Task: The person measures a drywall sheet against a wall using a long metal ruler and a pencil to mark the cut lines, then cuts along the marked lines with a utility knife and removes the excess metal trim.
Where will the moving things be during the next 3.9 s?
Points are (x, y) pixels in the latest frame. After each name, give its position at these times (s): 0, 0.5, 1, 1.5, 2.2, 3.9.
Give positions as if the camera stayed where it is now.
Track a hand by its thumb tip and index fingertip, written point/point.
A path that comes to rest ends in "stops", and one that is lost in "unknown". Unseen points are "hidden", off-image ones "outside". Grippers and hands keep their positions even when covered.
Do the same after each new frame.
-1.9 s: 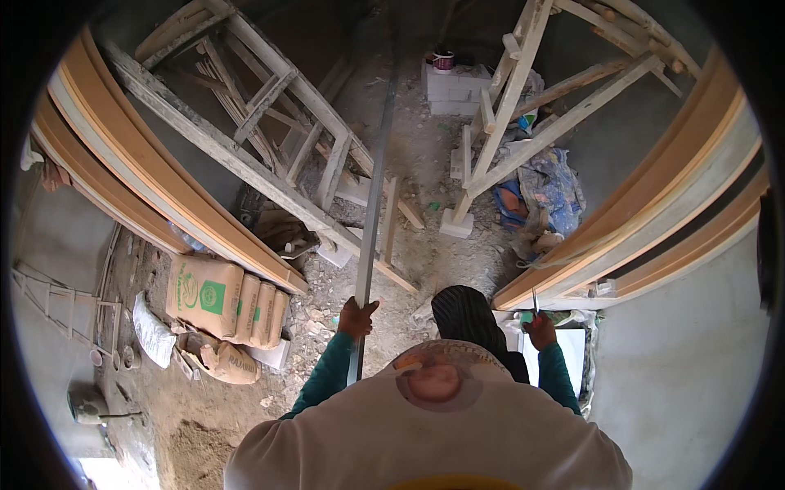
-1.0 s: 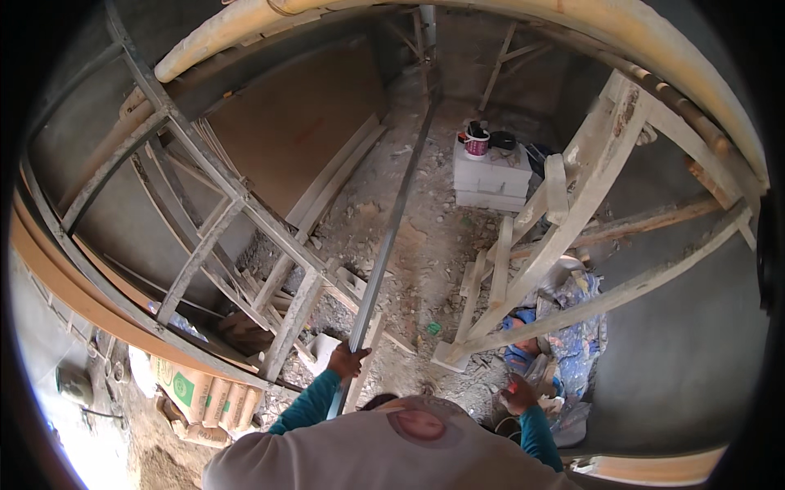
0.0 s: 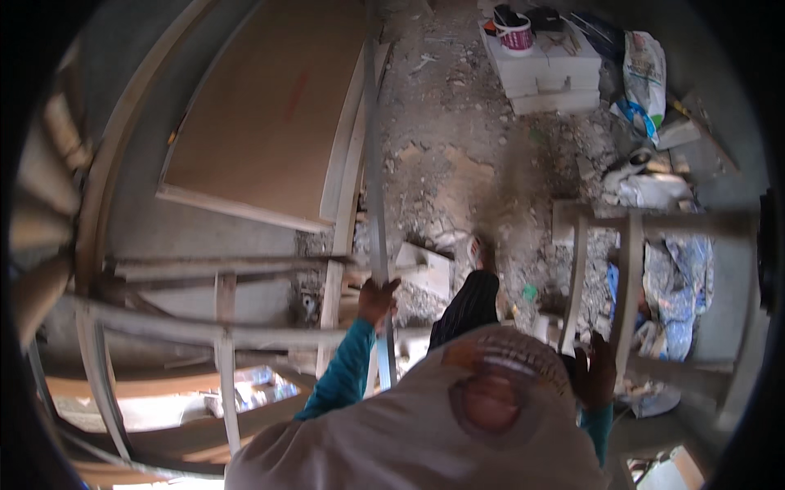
long metal channel: (377, 220) (341, 129) (350, 73) (372, 25) (360, 39) (317, 3)
red-handled snips: (595, 330) (532, 184) (435, 59) (383, 29) (370, 6) outside
left hand: (400, 278)/(390, 283) (359, 177)/(352, 186) (364, 116)/(357, 129) (386, 47)/(374, 56) (341, 46)/(350, 62) outside/(302, 6)
right hand: (582, 353)/(593, 333) (524, 191)/(527, 190) (424, 59)/(430, 65) (371, 33)/(378, 35) (359, 6)/(363, 8) outside

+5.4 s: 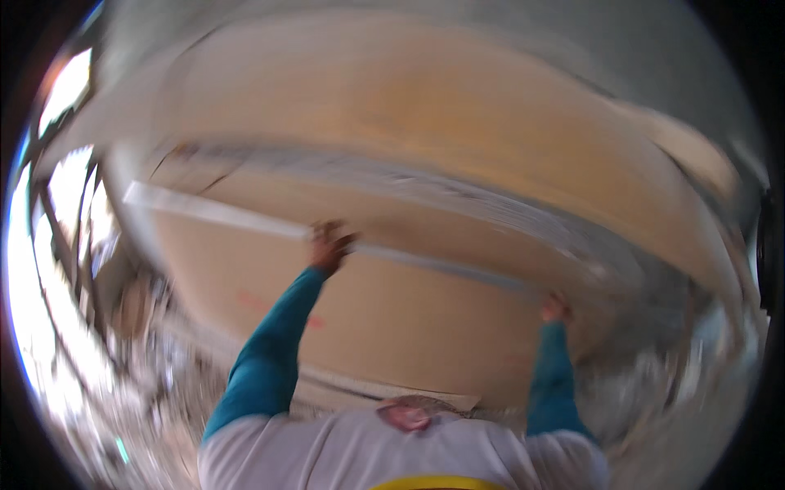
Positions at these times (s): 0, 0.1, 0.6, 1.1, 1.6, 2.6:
long metal channel: (423, 261) (442, 268) (456, 259) (521, 263) (538, 264) (521, 265)
red-handled snips: (554, 303) (535, 295) (485, 267) (482, 272) (595, 302) (597, 297)
left hand: (349, 251)/(355, 237) (332, 252)/(336, 236) (352, 261)/(341, 262) (416, 251)/(416, 253) (414, 240)/(410, 245) (386, 236)/(387, 240)
right hand: (558, 292)/(556, 289) (541, 286)/(539, 285) (477, 253)/(481, 261) (488, 263)/(488, 268) (593, 293)/(589, 306) (593, 291)/(592, 302)

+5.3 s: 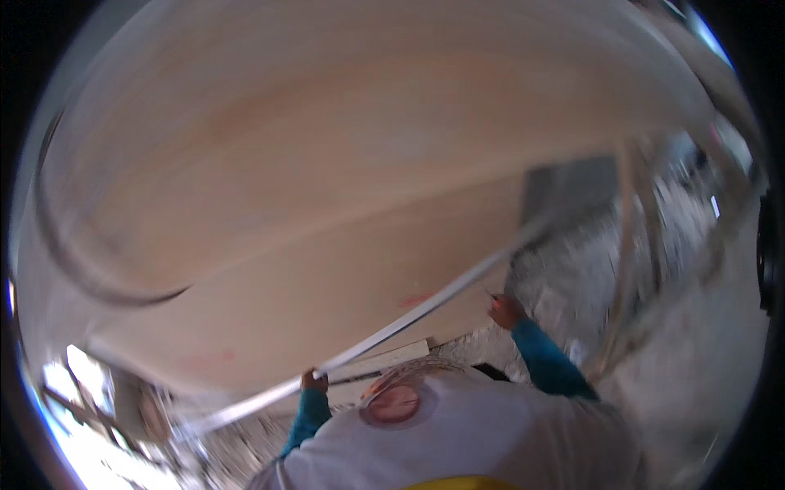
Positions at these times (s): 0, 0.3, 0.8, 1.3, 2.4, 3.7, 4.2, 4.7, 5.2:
long metal channel: (411, 316) (406, 309) (444, 276) (429, 265) (421, 266) stops
red-handled snips: (495, 299) (473, 304) (466, 297) (454, 281) (452, 289) (450, 289) (456, 298) (447, 286) (446, 286)
left hand: (319, 370)/(314, 366) (314, 348)/(296, 339) (437, 294)/(425, 282) (427, 278)/(415, 270) (422, 280)/(416, 280) (424, 281)/(419, 282) (423, 274)/(414, 275) (420, 285)/(413, 282) (421, 287)/(416, 282)
right hand: (490, 312)/(491, 299) (466, 320)/(473, 311) (461, 317)/(470, 307) (451, 303)/(461, 296) (447, 298)/(455, 299) (442, 303)/(454, 298) (449, 310)/(459, 309) (444, 298)/(451, 296) (444, 298)/(450, 295)

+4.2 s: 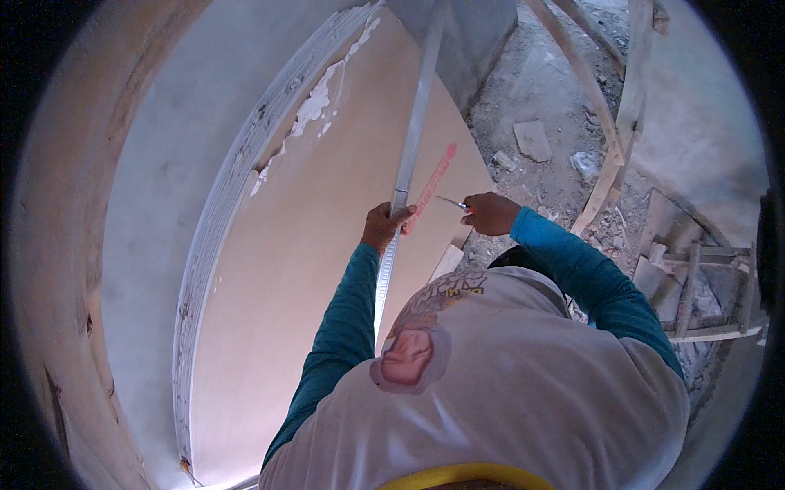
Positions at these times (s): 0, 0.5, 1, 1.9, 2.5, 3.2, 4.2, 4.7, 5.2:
long metal channel: (400, 200) (402, 203) (406, 202) (409, 205) stops
red-handled snips: (461, 206) (444, 201) (443, 202) (445, 204) (451, 206) (447, 206) stops
left hand: (414, 209)/(407, 215) (420, 221)/(411, 223) (422, 222)/(414, 221) (423, 222)/(417, 223) (433, 217)/(423, 224) stops
right hand: (464, 223)/(471, 214) (450, 215)/(455, 207) (450, 215)/(453, 207) (450, 223)/(456, 209) (458, 219)/(463, 212) (456, 219)/(459, 213) stops

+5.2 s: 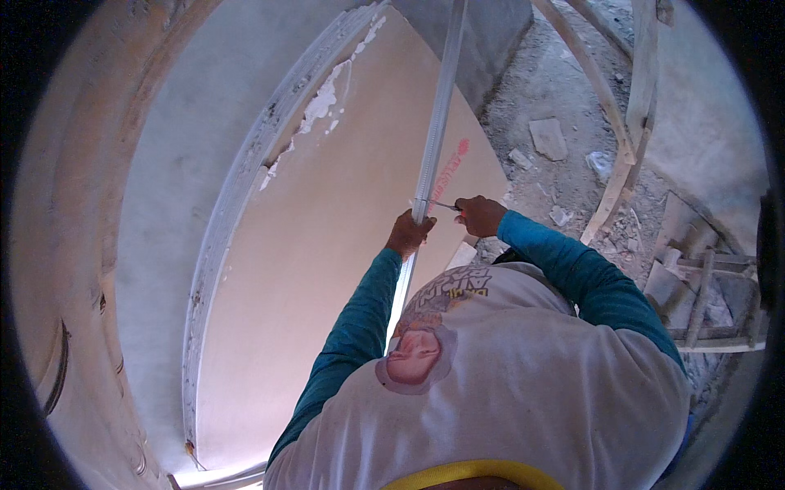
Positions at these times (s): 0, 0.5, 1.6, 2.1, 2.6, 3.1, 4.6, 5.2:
long metal channel: (420, 206) (421, 208) (426, 210) (427, 212) (434, 215) (439, 219) (430, 252) (444, 264)
red-handled snips: (451, 207) (456, 207) (460, 210) (460, 210) (465, 215) (469, 217) (498, 208) (486, 230)
left hand: (435, 220)/(428, 222) (437, 223)/(429, 225) (444, 223)/(433, 223) (446, 222)/(430, 222) (450, 226)/(437, 225) (454, 232)/(441, 227) (449, 234)/(448, 233) (465, 242)/(462, 239)
right hand: (459, 222)/(463, 212) (460, 223)/(468, 213) (472, 225)/(473, 216) (474, 225)/(474, 217) (476, 230)/(477, 222) (483, 230)/(485, 222) (490, 226)/(491, 221) (488, 250)/(491, 239)

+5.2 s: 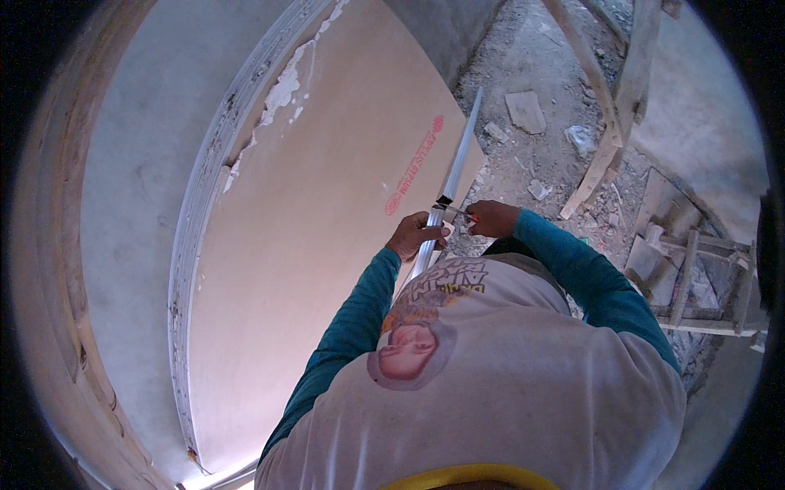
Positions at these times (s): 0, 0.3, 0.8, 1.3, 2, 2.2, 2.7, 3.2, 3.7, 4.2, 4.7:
long metal channel: (424, 254) (422, 257) (417, 249) (425, 244) (425, 249) (428, 248) (431, 249) (418, 258) (388, 295) (368, 351) (362, 392)
red-handled snips: (466, 216) (455, 215) (453, 220) (457, 223) (455, 223) (456, 223) (500, 192) (478, 179) (483, 111) (299, 203) (195, 275)
short metal channel piece: hidden hidden hidden hidden hidden hidden hidden (473, 160) (464, 122) (306, 206) (184, 299)
left hand: (445, 230)/(442, 226) (443, 232)/(438, 228) (396, 187)/(431, 186) (420, 180)/(450, 179) (422, 184)/(455, 181) (423, 185)/(459, 182) (431, 192)/(460, 191) (407, 201)/(446, 198) (410, 283)/(404, 276) (390, 338)/(377, 329) (379, 354)/(374, 347)
right hand: (469, 236)/(472, 224) (457, 234)/(468, 230) (457, 246)/(466, 235) (460, 254)/(472, 242) (463, 254)/(472, 242) (462, 253)/(465, 238) (484, 187)/(493, 207) (466, 151)/(469, 159) (462, 111)/(463, 118) (262, 158)/(283, 151) (166, 257)/(171, 247)

